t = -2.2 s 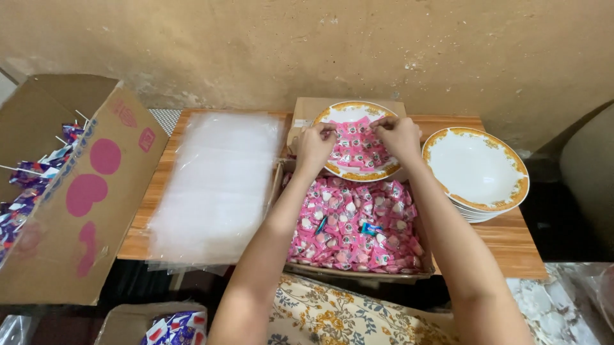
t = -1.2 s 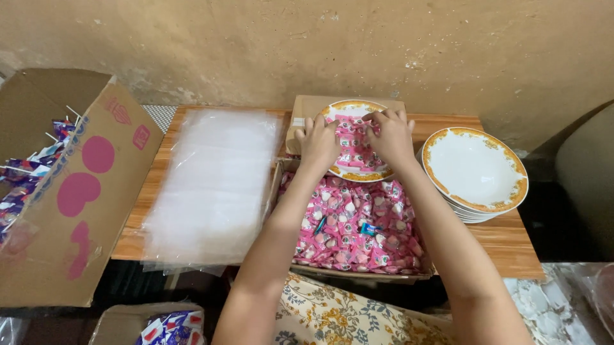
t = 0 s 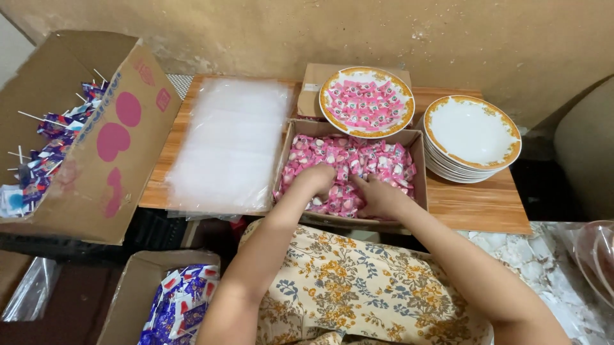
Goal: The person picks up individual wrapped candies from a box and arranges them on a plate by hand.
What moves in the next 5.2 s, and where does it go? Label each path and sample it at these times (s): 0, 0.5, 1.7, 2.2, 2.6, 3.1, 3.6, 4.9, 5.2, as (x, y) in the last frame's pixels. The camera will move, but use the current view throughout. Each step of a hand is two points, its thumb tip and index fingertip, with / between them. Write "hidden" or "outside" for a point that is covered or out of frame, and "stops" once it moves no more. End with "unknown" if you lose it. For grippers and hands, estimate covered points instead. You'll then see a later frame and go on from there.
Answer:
small bunch of pink wrapped candies: hidden (339, 164) (338, 153) (342, 143) (342, 140) (349, 143) (342, 130) (335, 97) (345, 84)
small bunch of pink wrapped candies: hidden (364, 176) (384, 160) (383, 161) (382, 154) (374, 149) (385, 136) (401, 95) (386, 89)
left hand: (322, 204)/(326, 188) (339, 179)/(343, 164) (342, 162)/(345, 152) (347, 152)/(347, 138) (348, 148)/(346, 132) (358, 150)/(356, 135) (346, 135)/(354, 120) (328, 103)/(343, 97) (338, 89)/(348, 80)
right hand: (357, 216)/(351, 180) (366, 189)/(361, 169) (384, 171)/(378, 155) (384, 174)/(379, 165) (384, 165)/(382, 156) (375, 159)/(375, 148) (384, 150)/(389, 124) (403, 101)/(398, 91) (386, 93)/(384, 88)

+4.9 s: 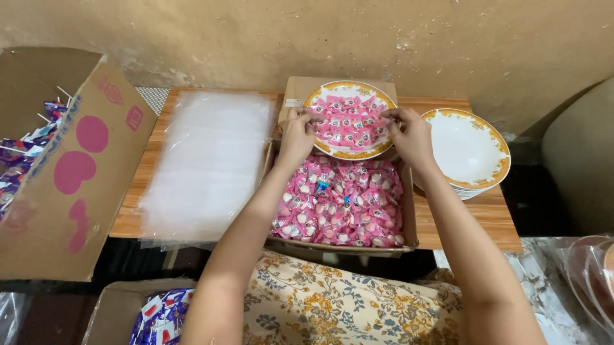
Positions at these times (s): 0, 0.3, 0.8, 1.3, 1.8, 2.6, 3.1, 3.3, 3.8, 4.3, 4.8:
small bunch of pink wrapped candies: (316, 121) (327, 106) (335, 100) (342, 95) (343, 100) (342, 98) hidden hidden hidden hidden hidden
small bunch of pink wrapped candies: (384, 120) (368, 111) (364, 92) (358, 96) (359, 94) (359, 95) hidden hidden hidden hidden hidden
left hand: (309, 127)/(324, 121) (319, 112)/(330, 102) (334, 105)/(334, 95) (333, 94)/(337, 87) (343, 120)/(341, 109) (331, 107)/(338, 94) (331, 96)/(335, 95) (333, 98)/(334, 93) (322, 110)/(332, 101) (310, 148)/(317, 157) (306, 230)/(319, 208)
right hand: (386, 125)/(381, 116) (369, 116)/(367, 110) (367, 91)/(366, 85) (363, 100)/(359, 92) (370, 104)/(361, 88) (366, 110)/(361, 103) (364, 111)/(362, 104) (363, 111)/(363, 103) (370, 110)/(365, 101) (379, 149)/(375, 143) (372, 242)/(360, 209)

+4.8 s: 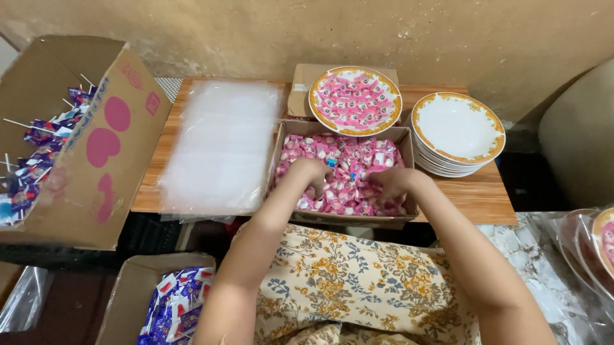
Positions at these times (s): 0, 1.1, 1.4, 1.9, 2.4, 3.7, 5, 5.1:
small bunch of pink wrapped candies: hidden (328, 154) (325, 149) (323, 140) (320, 120) (328, 91) stops
small bunch of pink wrapped candies: hidden (373, 160) (380, 154) (384, 147) (398, 121) (384, 83) (388, 92) (387, 93)
left hand: (316, 203)/(328, 184) (329, 170)/(338, 151) (327, 159)/(333, 145) (332, 148)/(333, 130) (327, 125)/(329, 114) (334, 98)/(331, 81) (331, 98)/(336, 84) (331, 99)/(336, 91)
right hand: (378, 213)/(367, 185) (378, 173)/(370, 156) (383, 165)/(376, 153) (380, 159)/(380, 148) (390, 122)/(394, 113) (384, 94)/(382, 86) (396, 93)/(395, 88) (396, 93)/(395, 87)

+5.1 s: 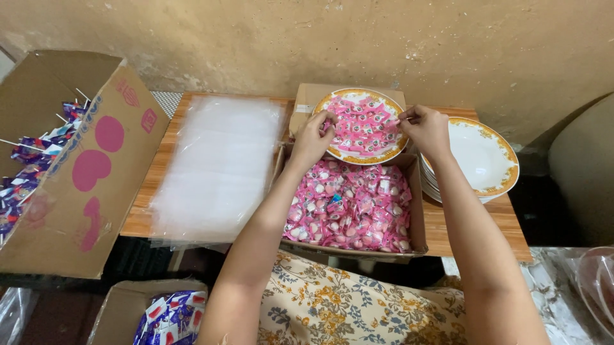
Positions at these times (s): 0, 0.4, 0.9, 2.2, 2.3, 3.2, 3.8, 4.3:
small bunch of pink wrapped candies: (329, 125) (334, 125) (342, 127) hidden hidden hidden hidden hidden
small bunch of pink wrapped candies: (391, 125) (391, 127) (371, 125) hidden hidden hidden hidden hidden
left hand: (332, 131)/(338, 123) (334, 134)/(340, 119) (346, 140)/(349, 121) (342, 140)/(344, 128) (338, 139)/(341, 127) (304, 192)/(311, 176) (318, 207)/(321, 191) (315, 215)/(320, 206)
right hand: (401, 125)/(400, 119) (398, 127)/(398, 122) (376, 132)/(374, 115) (359, 138)/(360, 127) (359, 136)/(358, 122) (384, 212)/(374, 179) (378, 216)/(370, 199) (376, 206)/(370, 195)

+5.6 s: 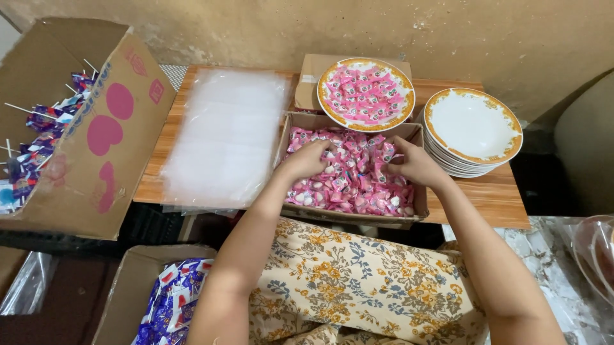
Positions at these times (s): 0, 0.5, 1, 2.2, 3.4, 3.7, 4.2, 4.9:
small bunch of pink wrapped candies: (330, 153) (328, 114) (331, 82) (332, 84) (348, 85) (352, 85) (333, 77) (339, 81)
small bunch of pink wrapped candies: (384, 155) (387, 147) stops
left hand: (325, 167)/(331, 155) (326, 117)/(324, 102) (330, 87)/(335, 77) (324, 88)/(335, 84) (352, 101)/(353, 89) (355, 96)/(359, 79) (341, 79)/(341, 76) (344, 88)/(338, 87)
right hand: (388, 171)/(387, 149) (394, 159)/(394, 144) (394, 153)/(394, 137) stops

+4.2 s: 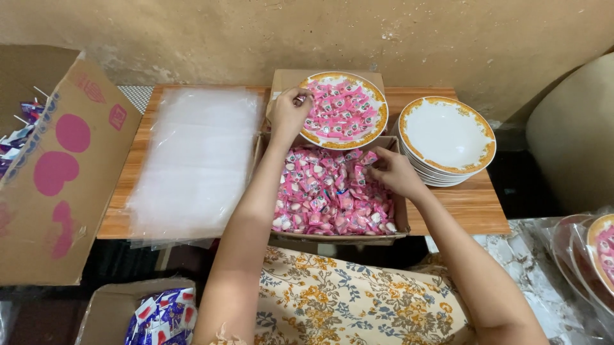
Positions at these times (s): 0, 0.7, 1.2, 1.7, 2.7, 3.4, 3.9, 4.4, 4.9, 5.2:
small bunch of pink wrapped candies: (364, 163) (364, 164) (370, 153) (370, 142) (344, 104) hidden hidden hidden hidden hidden
pink wrapped candy: hidden hidden hidden hidden hidden hidden hidden (354, 193) (361, 181) (362, 178)
left hand: (311, 101)/(311, 98) (315, 108)/(309, 108) (333, 122)/(333, 119) (348, 151)/(350, 130) (323, 114)/(330, 106) (306, 118)/(313, 122) (277, 200)/(290, 187) (290, 199)/(293, 194) (305, 192)/(312, 177) (310, 183)/(314, 163)
right hand: (369, 174)/(368, 162) (368, 175)/(367, 161) (370, 162)/(369, 147) (374, 146)/(375, 137) (355, 100)/(351, 101) (379, 134)/(376, 129) (362, 220)/(356, 192) (363, 203)/(357, 190) (362, 195)/(360, 177) (361, 193)/(358, 173)

